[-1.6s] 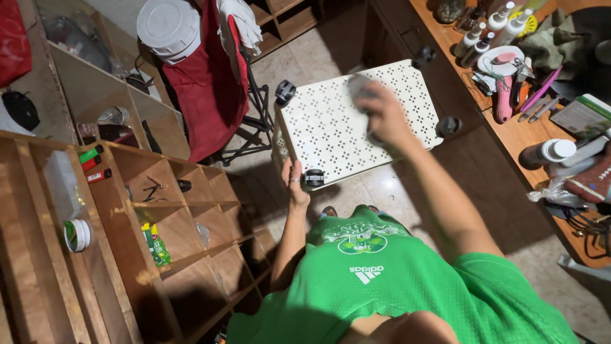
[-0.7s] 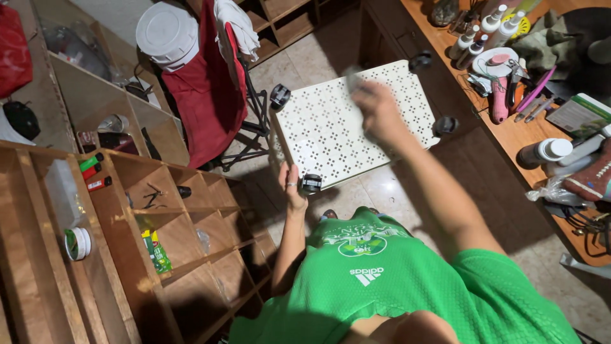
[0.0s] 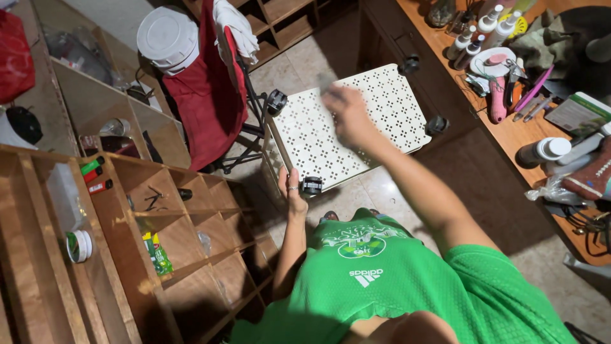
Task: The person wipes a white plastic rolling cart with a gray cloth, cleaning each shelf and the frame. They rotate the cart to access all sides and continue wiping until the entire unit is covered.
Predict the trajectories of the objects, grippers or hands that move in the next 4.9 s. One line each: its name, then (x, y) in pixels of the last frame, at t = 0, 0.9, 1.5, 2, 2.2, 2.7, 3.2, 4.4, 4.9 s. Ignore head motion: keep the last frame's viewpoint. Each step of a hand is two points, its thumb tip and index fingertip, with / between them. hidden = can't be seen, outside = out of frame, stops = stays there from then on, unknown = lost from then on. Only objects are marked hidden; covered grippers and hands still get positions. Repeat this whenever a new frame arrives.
white plastic rolling cart: (346, 129) (330, 127) (336, 126) (340, 126) (344, 122) (334, 131) (340, 125) (346, 130) (347, 132)
gray cloth: (327, 88) (393, 92) (339, 156) (353, 111) (306, 157) (371, 101) (348, 148) (362, 112) (368, 89)
left hand: (293, 175)/(287, 165) (282, 171)/(285, 164) (279, 171)/(285, 167) (286, 174)/(290, 165) (286, 172)/(288, 164) (289, 176)/(289, 166) (281, 173)/(287, 169) (291, 174)/(296, 166) (297, 174)/(301, 164)
right hand: (333, 115)/(326, 97) (389, 110)/(390, 90) (358, 162)/(340, 150) (358, 124)/(360, 118) (324, 167)/(323, 156) (383, 112)/(373, 93) (379, 162)/(357, 154) (370, 124)/(361, 111) (372, 102)/(371, 88)

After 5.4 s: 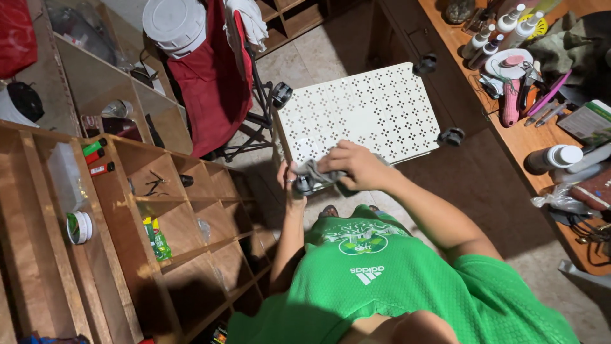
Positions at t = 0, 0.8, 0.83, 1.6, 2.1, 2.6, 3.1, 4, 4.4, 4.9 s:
white plastic rolling cart: (356, 121) (359, 119) (358, 118) (346, 115) (348, 115) (354, 119) (344, 118) (334, 112) (336, 138) (347, 153)
gray cloth: (323, 175) (344, 127) (336, 141) (396, 134) (364, 143) (326, 127) (405, 113) (416, 167) (350, 168) (345, 184)
left hand: (291, 170)/(289, 161) (303, 159)/(306, 159) (301, 160)/(304, 158) (291, 164)/(287, 156) (287, 163)/(293, 157) (298, 166)/(302, 162) (290, 165)/(296, 162) (245, 161)/(258, 162) (260, 167)/(263, 155) (312, 155)/(336, 146)
right hand: (343, 177)/(322, 170) (345, 130)/(338, 120) (340, 141)/(329, 129) (409, 136)/(397, 122) (383, 139)/(367, 127) (344, 142)/(324, 132) (415, 117)/(410, 98) (426, 130)/(402, 128) (352, 135)/(348, 129) (340, 150)/(337, 151)

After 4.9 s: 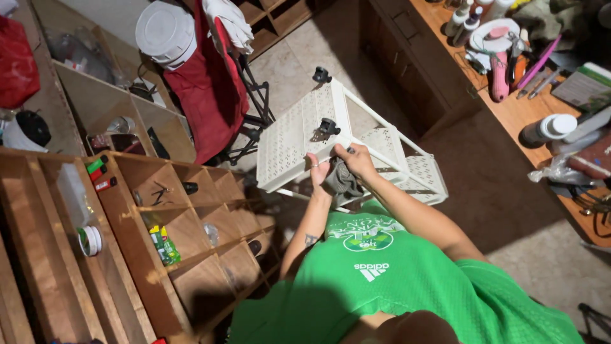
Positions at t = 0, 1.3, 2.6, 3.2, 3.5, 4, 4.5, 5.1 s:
white plastic rolling cart: (344, 148) (327, 113) (323, 96) (323, 97) (322, 95) (318, 102) (319, 97) (313, 101)
gray cloth: (344, 180) (391, 90) (329, 139) (334, 135) (327, 150) (387, 99) (375, 126) (367, 127)
left hand: (309, 153)/(333, 142) (289, 121)/(315, 120) (291, 126)/(307, 115) (292, 128)/(306, 114) (290, 126)/(300, 112) (282, 126)/(300, 119) (266, 128)/(287, 118) (262, 132)/(281, 124)
right hand: (336, 146)/(333, 147) (386, 101)/(380, 85) (330, 143)/(323, 128) (337, 140)/(333, 120) (333, 151)/(322, 135) (393, 99)/(385, 89) (372, 100)/(378, 75) (361, 118)/(374, 103)

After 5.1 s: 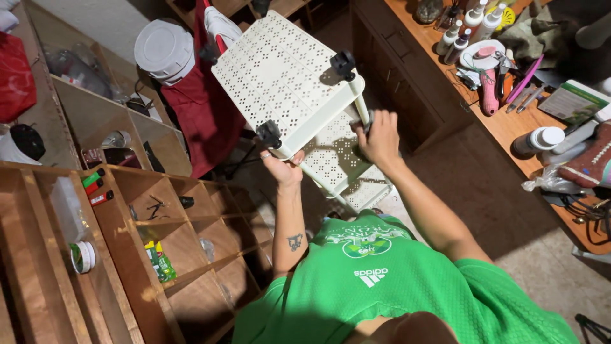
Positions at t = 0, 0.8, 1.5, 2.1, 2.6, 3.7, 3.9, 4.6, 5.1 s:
white plastic rolling cart: (310, 110) (306, 110) (312, 111) (276, 112) (288, 127) (307, 135) (312, 133) (300, 144) (297, 148)
gray cloth: (364, 136) (363, 141) (353, 145) (323, 145) (335, 161) (319, 146) (336, 143) (406, 162) (408, 156)
left hand: (259, 140)/(278, 132) (250, 136)/(267, 127) (258, 115)/(272, 100) (291, 121)/(293, 109) (259, 126)/(260, 109) (315, 174)/(331, 154) (314, 171)/(323, 159) (289, 155)/(306, 170) (293, 159)/(304, 171)
right hand: (357, 126)/(371, 112) (363, 133)/(373, 126) (362, 124)/(360, 112) (316, 150)/(316, 134) (336, 164)/(336, 148) (324, 149)/(326, 139) (343, 134)/(338, 126) (409, 179)/(412, 166) (411, 174)/(414, 159)

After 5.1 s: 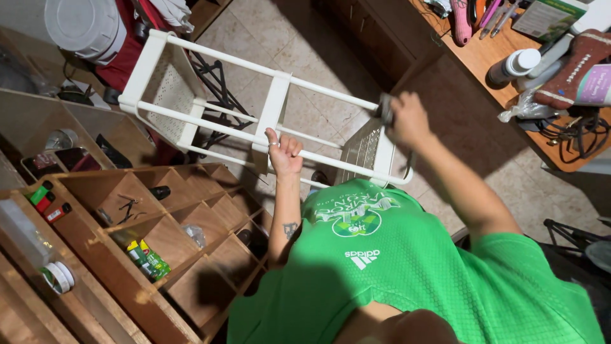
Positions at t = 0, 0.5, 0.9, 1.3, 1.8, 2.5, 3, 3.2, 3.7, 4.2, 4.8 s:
white plastic rolling cart: (267, 119) (269, 117) (266, 115) (257, 109) (256, 107) (331, 82) (329, 82) (307, 93) (295, 89) (323, 86) (341, 89)
gray cloth: (386, 110) (379, 164) (383, 128) (387, 148) (403, 129) (309, 118) (299, 138) (347, 104) (389, 94) (366, 67) (283, 95)
left hand: (265, 132)/(279, 143) (263, 133)/(279, 146) (260, 134)/(277, 149) (247, 131)/(266, 144) (209, 127)/(226, 127) (267, 123)/(261, 129) (283, 124)/(251, 102) (267, 128)/(238, 107) (260, 139)/(238, 118) (283, 148)/(259, 126) (298, 155)/(272, 130)
right hand: (392, 128)/(392, 111) (384, 178)/(383, 164) (386, 143)/(388, 126) (389, 145)/(385, 140) (418, 124)/(410, 110) (313, 125)/(312, 113) (308, 139)/(303, 131) (356, 110)/(346, 104) (387, 88)/(397, 71) (361, 86)/(382, 50) (299, 119)/(282, 100)

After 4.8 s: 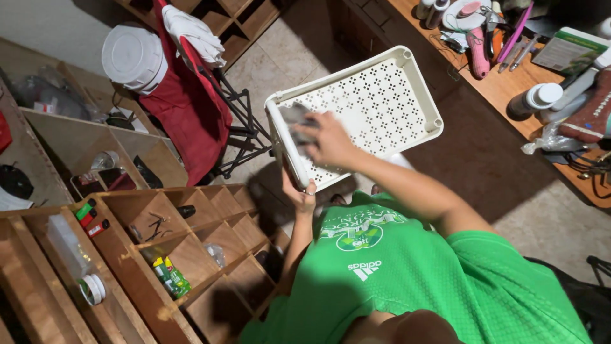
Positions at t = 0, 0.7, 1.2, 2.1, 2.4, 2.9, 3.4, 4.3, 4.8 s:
white plastic rolling cart: (353, 119) (335, 114) (274, 125) (288, 123) (304, 124) (318, 120) (300, 121) (303, 143) (302, 139)
gray cloth: (299, 124) (293, 163) (423, 99) (403, 158) (389, 171) (401, 161) (399, 180) (396, 190) (398, 189)
left hand: (312, 180)/(287, 156) (293, 179)/(273, 162) (246, 171)/(234, 161) (276, 156)/(261, 149) (291, 157)/(276, 149) (315, 161)/(310, 162) (311, 137)/(310, 137) (271, 135)/(270, 128) (296, 169)/(282, 173)
right hand: (313, 146)/(298, 129) (310, 171)/(300, 161) (431, 109)/(426, 102) (408, 158)/(400, 152) (396, 173)/(391, 169) (407, 161)/(401, 155) (404, 182)/(399, 178) (399, 191)/(396, 189) (403, 190)/(399, 187)

